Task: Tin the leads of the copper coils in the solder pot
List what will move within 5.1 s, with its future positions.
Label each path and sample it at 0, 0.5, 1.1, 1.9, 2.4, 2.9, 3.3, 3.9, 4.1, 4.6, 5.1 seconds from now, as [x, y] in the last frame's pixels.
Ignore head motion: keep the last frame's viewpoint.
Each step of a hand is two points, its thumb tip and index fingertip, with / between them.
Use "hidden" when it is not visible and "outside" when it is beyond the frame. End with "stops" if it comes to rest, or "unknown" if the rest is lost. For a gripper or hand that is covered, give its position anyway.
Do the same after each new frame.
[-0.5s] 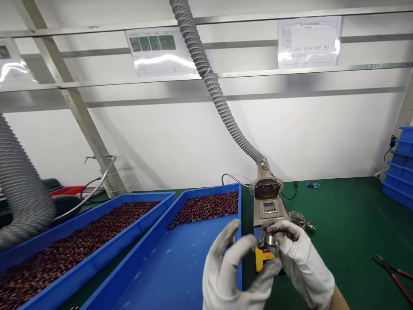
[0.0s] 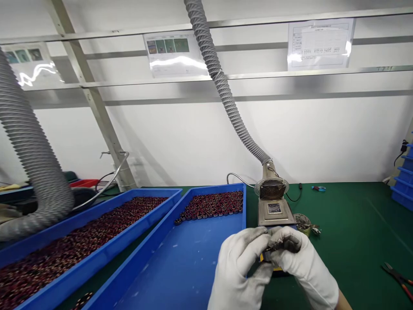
copper-wound ring coil: [271, 248] [267, 245] [260, 250] [260, 247] [261, 244] [254, 257] [261, 249] [260, 258] [264, 257] [265, 245] [264, 252]
left hand: [260, 258]/[269, 240] [258, 253]/[264, 239] [238, 239]/[243, 236] [262, 258]/[264, 235] [243, 245]/[245, 231] [247, 247]/[249, 249] [255, 254]/[259, 247] [247, 256]/[251, 260] [229, 251]/[227, 249] [234, 248]/[233, 245] [235, 241]/[235, 230]
right hand: [268, 260]/[271, 247] [269, 245]/[270, 231] [264, 247]/[262, 238] [267, 243]/[261, 237] [268, 242]/[264, 238] [261, 250]/[256, 243] [265, 249]/[259, 238] [265, 257]/[261, 248] [268, 251]/[262, 249] [261, 254]/[270, 248] [262, 259]/[265, 273]

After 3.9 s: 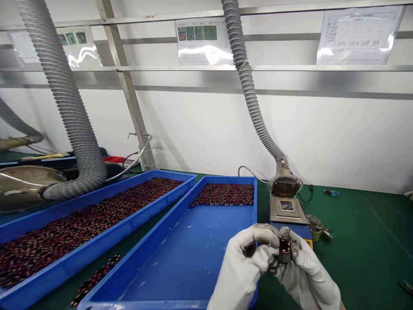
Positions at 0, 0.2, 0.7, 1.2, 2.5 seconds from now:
copper-wound ring coil: [284, 251] [285, 250] [287, 239] [288, 246] [277, 249]
left hand: [273, 245]/[278, 251] [258, 238]/[256, 236] [263, 236]/[264, 233] [264, 230]/[261, 219] [256, 230]/[260, 223]
right hand: [288, 250]/[281, 241] [291, 245]/[282, 242] [283, 247]/[292, 243] [284, 251]/[290, 266] [278, 260]/[279, 264]

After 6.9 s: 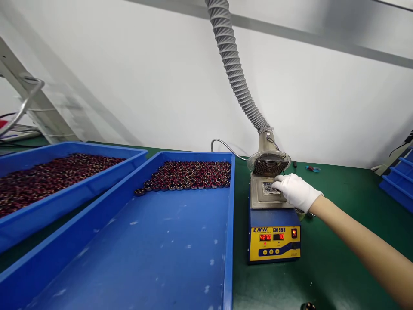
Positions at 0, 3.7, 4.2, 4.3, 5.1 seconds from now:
right hand: [285, 188]/[276, 189] [128, 229]/[146, 208] outside/[147, 308] outside/[217, 301] unknown

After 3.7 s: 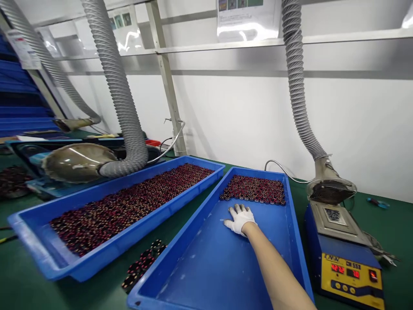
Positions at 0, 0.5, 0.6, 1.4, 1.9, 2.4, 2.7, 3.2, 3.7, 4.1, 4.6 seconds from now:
right hand: [223, 222]/[230, 209] outside/[280, 280] outside/[321, 302] unknown

